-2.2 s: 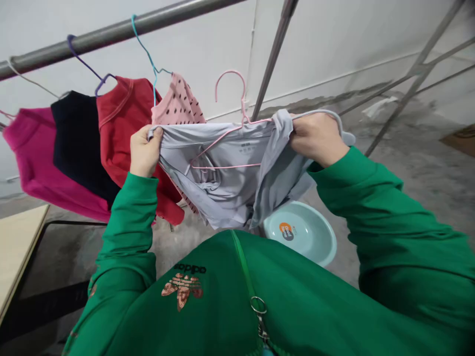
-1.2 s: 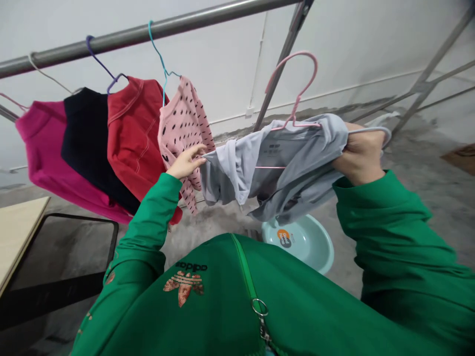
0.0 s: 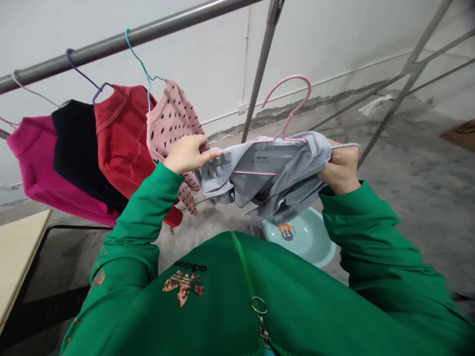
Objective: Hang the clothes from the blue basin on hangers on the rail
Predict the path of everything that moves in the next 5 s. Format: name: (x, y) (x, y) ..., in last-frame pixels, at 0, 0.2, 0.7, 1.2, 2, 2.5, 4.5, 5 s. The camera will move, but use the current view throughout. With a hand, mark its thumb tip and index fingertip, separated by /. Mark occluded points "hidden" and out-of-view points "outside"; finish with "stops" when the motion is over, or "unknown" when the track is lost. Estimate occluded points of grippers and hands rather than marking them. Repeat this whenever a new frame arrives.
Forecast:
light grey shirt: (267, 176) (265, 178) (257, 183) (263, 189) (255, 178) (246, 181) (261, 195) (258, 206)
light pink hanger: (281, 138) (280, 143) (280, 152) (291, 144) (280, 140) (272, 141) (284, 174) (276, 183)
left hand: (215, 151)/(206, 153) (218, 163)/(209, 162) (208, 132)/(204, 126) (192, 184)/(193, 182) unknown
right hand: (303, 158)/(308, 164) (303, 162)/(310, 168) (303, 169)/(309, 174) (310, 166)/(318, 171) (301, 161)/(304, 167) (294, 162)/(304, 169) unknown

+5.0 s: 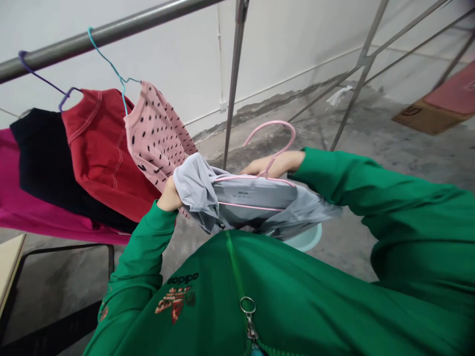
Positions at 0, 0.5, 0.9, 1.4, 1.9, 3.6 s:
light grey shirt: (249, 201) (240, 189) (255, 171) (257, 164) (261, 170) (191, 140)
light pink hanger: (262, 176) (260, 156) (282, 129) (276, 111) (262, 115) (161, 55)
left hand: (201, 193)/(196, 166) (199, 181)/(191, 157) (170, 163)/(174, 156) (217, 171)/(210, 163) (213, 173)/(211, 176) (198, 225)/(200, 226)

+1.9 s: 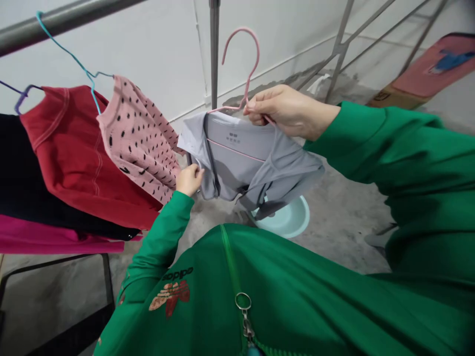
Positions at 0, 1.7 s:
light grey shirt: (249, 163) (175, 138)
light pink hanger: (243, 107) (132, 46)
left hand: (202, 170)/(200, 173) (191, 224)/(194, 225)
right hand: (248, 111)/(251, 115) (141, 62)/(142, 67)

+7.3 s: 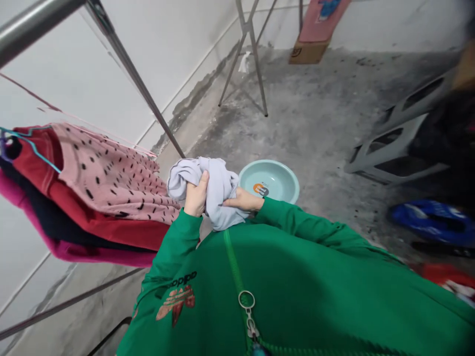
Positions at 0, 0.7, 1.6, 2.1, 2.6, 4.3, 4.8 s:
light grey shirt: (212, 188) (286, 158) (238, 208) stops
pink top with black spots: (111, 178) (111, 178) (121, 196) (115, 181) (127, 182) (167, 202) (185, 212)
turquoise hanger: (26, 141) (26, 141) (26, 141) (26, 141) (60, 149) (64, 150) (85, 129)
left hand: (205, 170)/(201, 162) (229, 211)/(228, 211) (88, 194)/(60, 184) (100, 172)/(96, 170) (149, 193)/(156, 192) (18, 212)/(56, 206) (172, 214)/(147, 189)
right hand: (222, 207)/(215, 191) (286, 156)/(285, 149) (94, 196)/(71, 187) (120, 194)/(95, 169) (140, 190)/(131, 173) (169, 187)/(173, 181) (187, 189)/(183, 184)

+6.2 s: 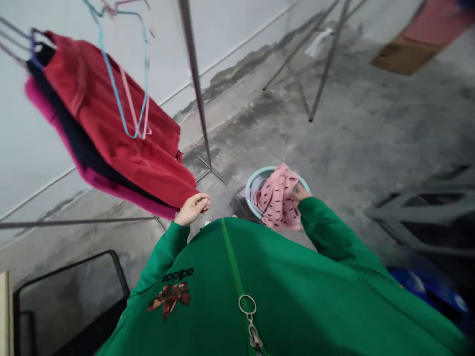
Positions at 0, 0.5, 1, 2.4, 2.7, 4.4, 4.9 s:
pink top with black spots: (278, 198) (219, 225) (219, 225) (219, 225) (219, 225) (219, 225) hidden
red shirt: (119, 129) (119, 129) (170, 143) (184, 149) (192, 161) (441, 171) (323, 189)
purple hanger: (36, 42) (36, 42) (36, 42) (71, 95) (14, 88) (96, 87) (96, 87)
left hand: (211, 199)/(210, 199) (138, 175)/(127, 157) (135, 148)/(116, 138) (109, 166)/(65, 116) outside (234, 182)/(232, 182) (210, 196)/(208, 197)
right hand: (287, 176)/(287, 178) (184, 188)/(180, 166) (170, 148)/(161, 141) (183, 154)/(177, 142) (202, 164)/(197, 155) outside/(469, 146) unknown

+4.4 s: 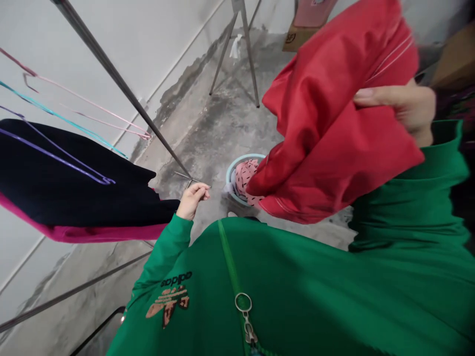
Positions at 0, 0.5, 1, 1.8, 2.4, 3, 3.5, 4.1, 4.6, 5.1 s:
red shirt: (338, 124) (275, 167) (248, 186) stops
dark navy top: (74, 188) (74, 188) (74, 188) (116, 206) (91, 225) (141, 254) (169, 205) (289, 141) (258, 179) (253, 171)
white hanger: outside outside outside outside outside (30, 180) stops
left hand: (208, 188)/(208, 189) (193, 210)/(193, 211) (97, 239)/(100, 229) unknown

